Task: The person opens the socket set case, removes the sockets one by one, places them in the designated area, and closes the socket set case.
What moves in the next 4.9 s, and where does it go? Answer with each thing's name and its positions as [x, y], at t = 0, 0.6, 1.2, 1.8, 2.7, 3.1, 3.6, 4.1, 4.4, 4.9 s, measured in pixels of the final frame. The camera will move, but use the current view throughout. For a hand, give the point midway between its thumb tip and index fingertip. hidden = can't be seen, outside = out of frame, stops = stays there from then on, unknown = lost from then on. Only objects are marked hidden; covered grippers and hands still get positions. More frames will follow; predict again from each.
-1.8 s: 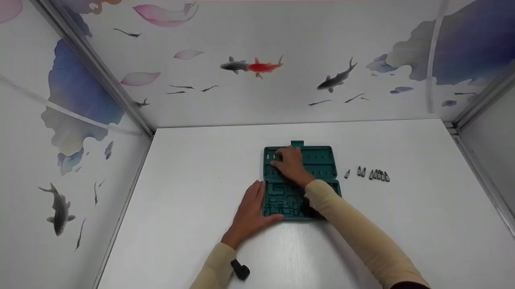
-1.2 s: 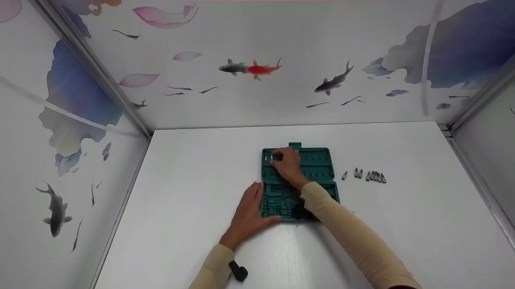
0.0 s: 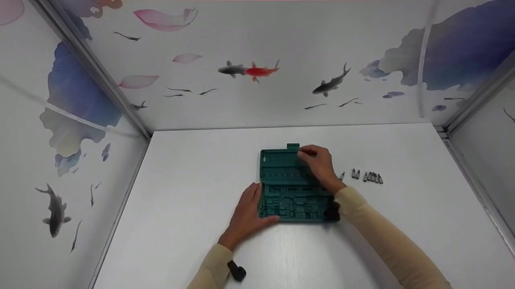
small metal bit socket: [299, 150] [322, 157] [348, 164] [379, 169] [387, 182] stops
right hand: [302, 153] [324, 159] [350, 166] [379, 170] [388, 180] [388, 179] [386, 178] [379, 170] [353, 171] [327, 170]

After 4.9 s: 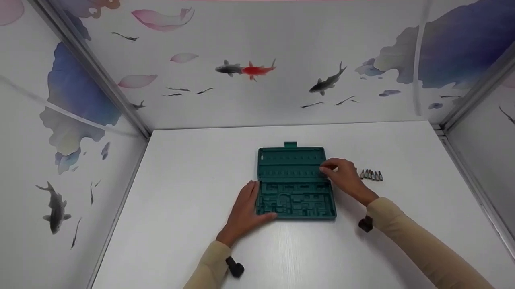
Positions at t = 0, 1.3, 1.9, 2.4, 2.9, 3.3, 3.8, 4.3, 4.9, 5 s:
small metal bit socket: [262, 157] [262, 157] [262, 157] [262, 157] [263, 156] [262, 155] [269, 148] [301, 151] [342, 162] [349, 164]
right hand: [324, 168] [282, 158] [271, 157] [266, 158] [266, 157] [266, 156] [274, 149] [304, 154] [344, 164] [351, 166]

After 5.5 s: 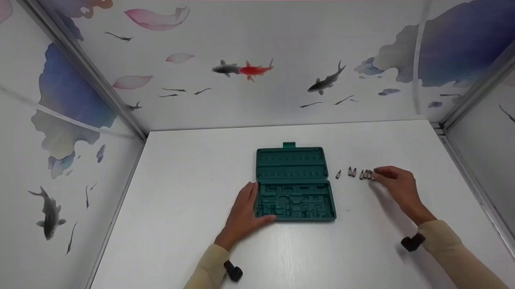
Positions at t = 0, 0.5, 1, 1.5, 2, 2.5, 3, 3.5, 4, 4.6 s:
small metal bit socket: [374, 172] [386, 175] stops
right hand: [375, 173] [386, 175] [388, 178] [387, 178] [370, 166] [337, 158] [326, 153] [325, 153] [326, 148] [332, 145]

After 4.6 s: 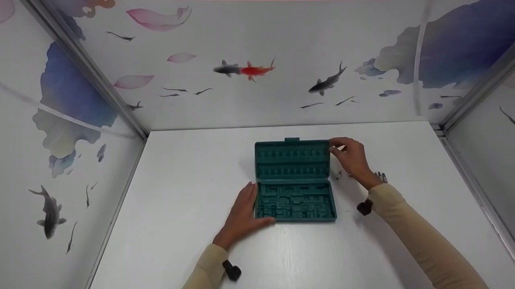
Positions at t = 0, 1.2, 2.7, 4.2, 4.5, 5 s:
green plastic socket set case: [295, 181] [295, 186] [296, 197] [296, 199] [295, 197] [296, 194]
left hand: [269, 201] [269, 201] [270, 200] [263, 191] stops
right hand: [332, 146] [339, 157] [342, 181] [339, 197] stops

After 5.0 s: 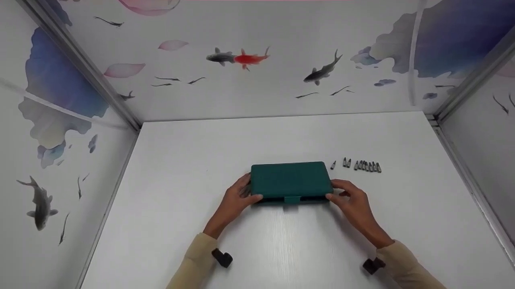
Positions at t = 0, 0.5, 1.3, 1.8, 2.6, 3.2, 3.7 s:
right hand: [330, 189] [328, 191] [330, 191] [312, 190] [294, 195] stops

